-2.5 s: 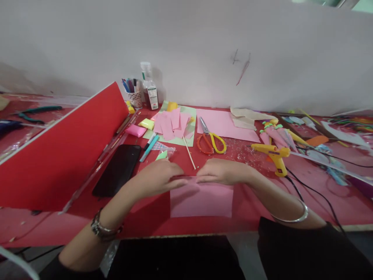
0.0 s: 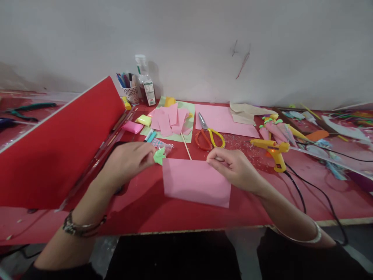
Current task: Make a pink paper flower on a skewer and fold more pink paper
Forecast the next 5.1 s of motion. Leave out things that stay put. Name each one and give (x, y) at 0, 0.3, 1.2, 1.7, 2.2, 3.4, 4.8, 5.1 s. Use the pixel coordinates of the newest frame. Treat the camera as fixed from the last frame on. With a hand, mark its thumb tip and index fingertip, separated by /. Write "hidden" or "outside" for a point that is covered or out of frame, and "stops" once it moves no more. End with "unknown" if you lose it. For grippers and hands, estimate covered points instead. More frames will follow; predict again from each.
pink paper sheet: (196, 183) (192, 182) (190, 186) (176, 175) (174, 174) (192, 177) (188, 175) (197, 180)
left hand: (149, 152)/(148, 161) (171, 163)/(160, 174) (180, 164)/(167, 179) (161, 155)/(148, 171) (157, 154)/(150, 170) (176, 165)/(165, 178) (175, 158)/(162, 172) (187, 160)/(182, 166)
right hand: (207, 161)/(209, 168) (204, 159)/(205, 165) (190, 164)/(191, 170) (213, 157)/(211, 163) (193, 161)/(193, 164) (206, 160)/(205, 167) (204, 161)/(201, 164) (194, 162)/(194, 166)

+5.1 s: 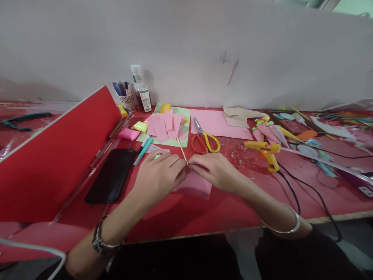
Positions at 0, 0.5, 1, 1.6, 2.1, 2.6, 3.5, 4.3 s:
pink paper sheet: (192, 184) (192, 170) (177, 159) (185, 192) (186, 191) (191, 183) (194, 194) (194, 194)
left hand: (182, 164)/(177, 170) (146, 154)/(146, 162) (173, 164)/(169, 173) (185, 166)/(178, 180) (188, 168)/(177, 181) (165, 170)/(167, 179) (183, 179)/(185, 168) (183, 179)/(185, 166)
right hand: (189, 166)/(190, 170) (207, 155)/(209, 162) (195, 157)/(194, 155) (177, 182)/(184, 175) (181, 178)/(185, 175) (199, 158)/(200, 167) (213, 175)/(221, 186) (215, 178)/(219, 188)

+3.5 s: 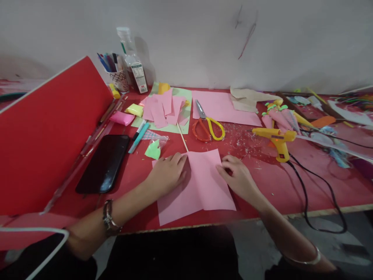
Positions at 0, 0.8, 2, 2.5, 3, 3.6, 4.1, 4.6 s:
pink paper sheet: (195, 184) (195, 184) (191, 187) (191, 189) (197, 180) (197, 181) (218, 181) (219, 180)
left hand: (183, 169)/(186, 157) (184, 168)/(185, 155) (121, 157)/(111, 137) (134, 152)/(129, 134) (185, 183)/(186, 163) (193, 184)/(193, 163) stops
right hand: (217, 165)/(225, 177) (218, 168)/(222, 178) (222, 171)/(226, 181) (222, 171)/(227, 182) (224, 166)/(224, 170) (223, 175)/(224, 163) (229, 176)/(230, 165) (227, 186)/(236, 162)

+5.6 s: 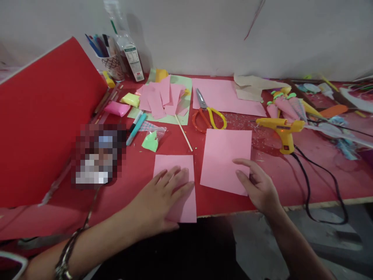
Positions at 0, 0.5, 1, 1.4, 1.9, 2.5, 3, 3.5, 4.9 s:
pink paper sheet: (226, 160) (227, 158) (205, 174) (199, 176) (190, 177) (191, 178) (196, 176) (195, 176) (192, 172)
pink paper half sheet: (176, 187) (168, 178) (139, 105) (161, 119) stops
left hand: (173, 221)/(191, 185) (159, 175)/(171, 170) (130, 123)/(140, 108) (177, 156)/(182, 155) (182, 189)/(185, 154) (177, 190)/(181, 159) (181, 190)/(185, 161) (182, 189)/(188, 160) (187, 189)/(188, 159)
right hand: (237, 171)/(231, 163) (237, 169)/(231, 166) (217, 179)/(208, 183) (220, 181)/(204, 173) (209, 187)/(192, 185) (209, 184)/(198, 188) (207, 184)/(206, 188) (203, 189)/(204, 195) (195, 164)/(199, 171)

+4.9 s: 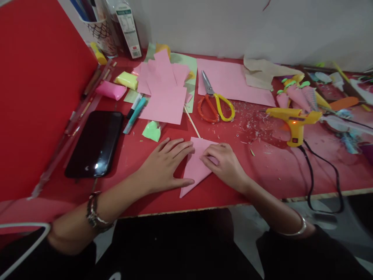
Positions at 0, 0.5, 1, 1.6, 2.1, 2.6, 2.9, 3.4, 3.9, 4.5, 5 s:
left hand: (192, 181)/(193, 150) (193, 181)/(193, 148) (192, 181)/(193, 147) (192, 184)/(192, 146) (190, 192)/(191, 157) (188, 193)/(200, 177) (188, 195)/(199, 174) (187, 195)/(198, 169) (184, 195)/(198, 183) (166, 211)/(180, 198) (185, 183)/(189, 163)
right hand: (201, 156)/(205, 162) (200, 156)/(205, 162) (199, 155)/(205, 161) (199, 154)/(204, 161) (199, 155)/(205, 162) (200, 154)/(204, 162) (203, 160)/(199, 157) (203, 191)/(195, 190) (231, 170)/(218, 168) (226, 168)/(222, 157) (214, 169)/(204, 157)

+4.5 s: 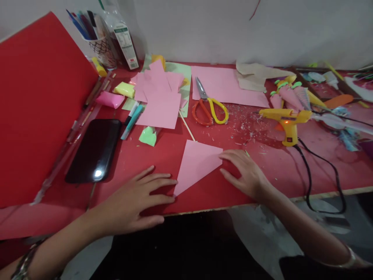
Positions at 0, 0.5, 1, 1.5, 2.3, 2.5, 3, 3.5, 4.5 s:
pink paper sheet: (196, 163) (190, 161) (188, 164) (183, 181) (184, 165) (183, 164) (184, 162) (183, 160) (179, 162)
left hand: (162, 214)/(176, 200) (180, 185)/(184, 166) (170, 160)/(177, 158) (179, 166)/(189, 162) (172, 179)/(166, 182) (171, 176)/(161, 180) (167, 173)/(154, 180) (170, 177)/(188, 175) (137, 184)/(160, 179)
right hand: (221, 169)/(217, 159) (209, 171)/(199, 159) (208, 179)/(198, 159) (203, 176)/(194, 175) (193, 176)/(192, 177) (191, 174)/(196, 176) (190, 167)/(199, 171) (190, 164)/(196, 169) (186, 176)/(173, 170)

